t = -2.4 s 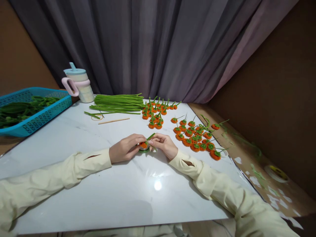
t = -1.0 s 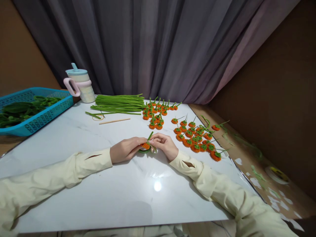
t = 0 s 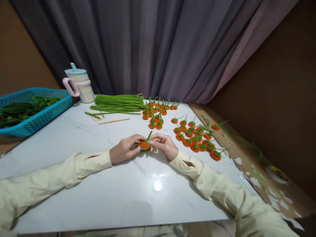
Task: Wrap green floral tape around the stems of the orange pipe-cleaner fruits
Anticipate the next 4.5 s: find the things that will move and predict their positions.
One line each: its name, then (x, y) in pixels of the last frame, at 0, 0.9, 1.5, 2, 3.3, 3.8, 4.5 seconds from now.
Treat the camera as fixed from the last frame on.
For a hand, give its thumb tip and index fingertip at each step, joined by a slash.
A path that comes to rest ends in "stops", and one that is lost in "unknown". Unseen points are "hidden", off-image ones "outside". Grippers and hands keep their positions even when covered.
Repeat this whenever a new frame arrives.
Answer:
orange pipe-cleaner fruit with green stem: (144, 144) (144, 145) (144, 145) (145, 144) (142, 149) (145, 149) (144, 158)
left hand: (140, 146)/(146, 142) (140, 146)/(147, 142) (140, 145)/(146, 143) (145, 145)/(145, 142) (140, 149)/(144, 146) (140, 149)/(148, 141) (146, 157)/(146, 158)
right hand: (149, 142)/(149, 141) (149, 142)/(150, 141) (149, 143)/(150, 142) (150, 143)/(149, 140) (150, 150)/(146, 151) (150, 152)/(150, 152) (149, 159)/(148, 157)

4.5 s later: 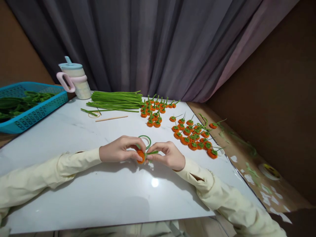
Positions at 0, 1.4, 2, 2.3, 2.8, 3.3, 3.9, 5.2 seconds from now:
orange pipe-cleaner fruit with green stem: (142, 157) (143, 149) (142, 150) (142, 151) (143, 151) (143, 151) (144, 151) (143, 154)
left hand: (144, 156)/(143, 156) (134, 148)/(145, 149) (137, 150)/(144, 149) (137, 150)/(145, 149) (138, 151)/(144, 150) (137, 152)/(145, 151) (137, 152)/(147, 150) (137, 154)/(145, 152)
right hand: (147, 158)/(146, 156) (149, 148)/(147, 146) (147, 152)/(145, 132) (146, 150)/(146, 138) (147, 151)/(148, 138) (146, 150)/(148, 141) (147, 149)/(147, 147) (146, 152)/(147, 149)

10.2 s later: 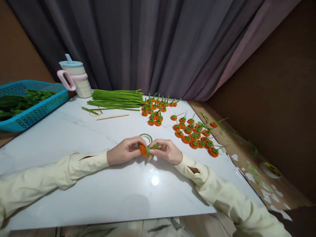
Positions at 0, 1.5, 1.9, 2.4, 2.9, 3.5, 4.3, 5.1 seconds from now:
orange pipe-cleaner fruit with green stem: (144, 150) (145, 148) (140, 137) (136, 125) (140, 123) (147, 123) stops
roll of green floral tape: (145, 140) (145, 140) (144, 142) (140, 135) (142, 134) stops
left hand: (143, 151)/(147, 150) (145, 154)/(150, 148) (143, 141)/(141, 138) (140, 128)/(139, 124) (143, 126)/(143, 125) (144, 122)/(150, 120) (145, 124)/(151, 123) (145, 125)/(152, 120)
right hand: (150, 152)/(150, 150) (150, 150)/(150, 151) (152, 143)/(151, 143) (144, 127)/(145, 130) (148, 124)/(146, 126) (153, 120)/(152, 118) stops

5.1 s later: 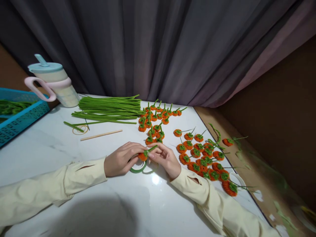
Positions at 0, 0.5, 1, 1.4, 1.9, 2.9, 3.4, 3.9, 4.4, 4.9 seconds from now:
right hand: (149, 154)/(148, 147) (147, 156)/(151, 152) (148, 157)/(150, 155) (148, 156)/(150, 154) (149, 156)/(149, 154) (149, 156)/(152, 153) (151, 153)/(155, 147) (149, 155)/(150, 156) stops

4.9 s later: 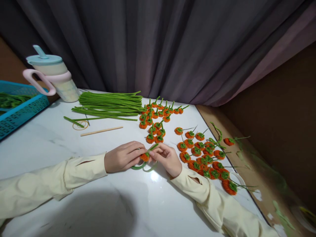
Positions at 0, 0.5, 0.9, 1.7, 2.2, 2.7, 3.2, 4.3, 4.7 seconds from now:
orange pipe-cleaner fruit with green stem: (146, 157) (145, 158) (145, 159) (145, 159) (145, 158) (145, 159) (145, 157) (143, 163) (141, 159)
left hand: (140, 156)/(149, 152) (140, 157)/(148, 154) (139, 158)/(148, 155) (140, 159)/(148, 154) (140, 158)/(149, 153) (140, 157)/(149, 155) (141, 156)/(148, 155) (141, 163)/(144, 162) (145, 157)/(145, 159)
right hand: (149, 152)/(152, 155) (151, 155)/(152, 155) (151, 156)/(151, 151) (149, 155)/(150, 154) (149, 153)/(151, 154) (150, 154)/(151, 153) (150, 157)/(150, 152) (155, 168)/(145, 165) (153, 165)/(147, 161)

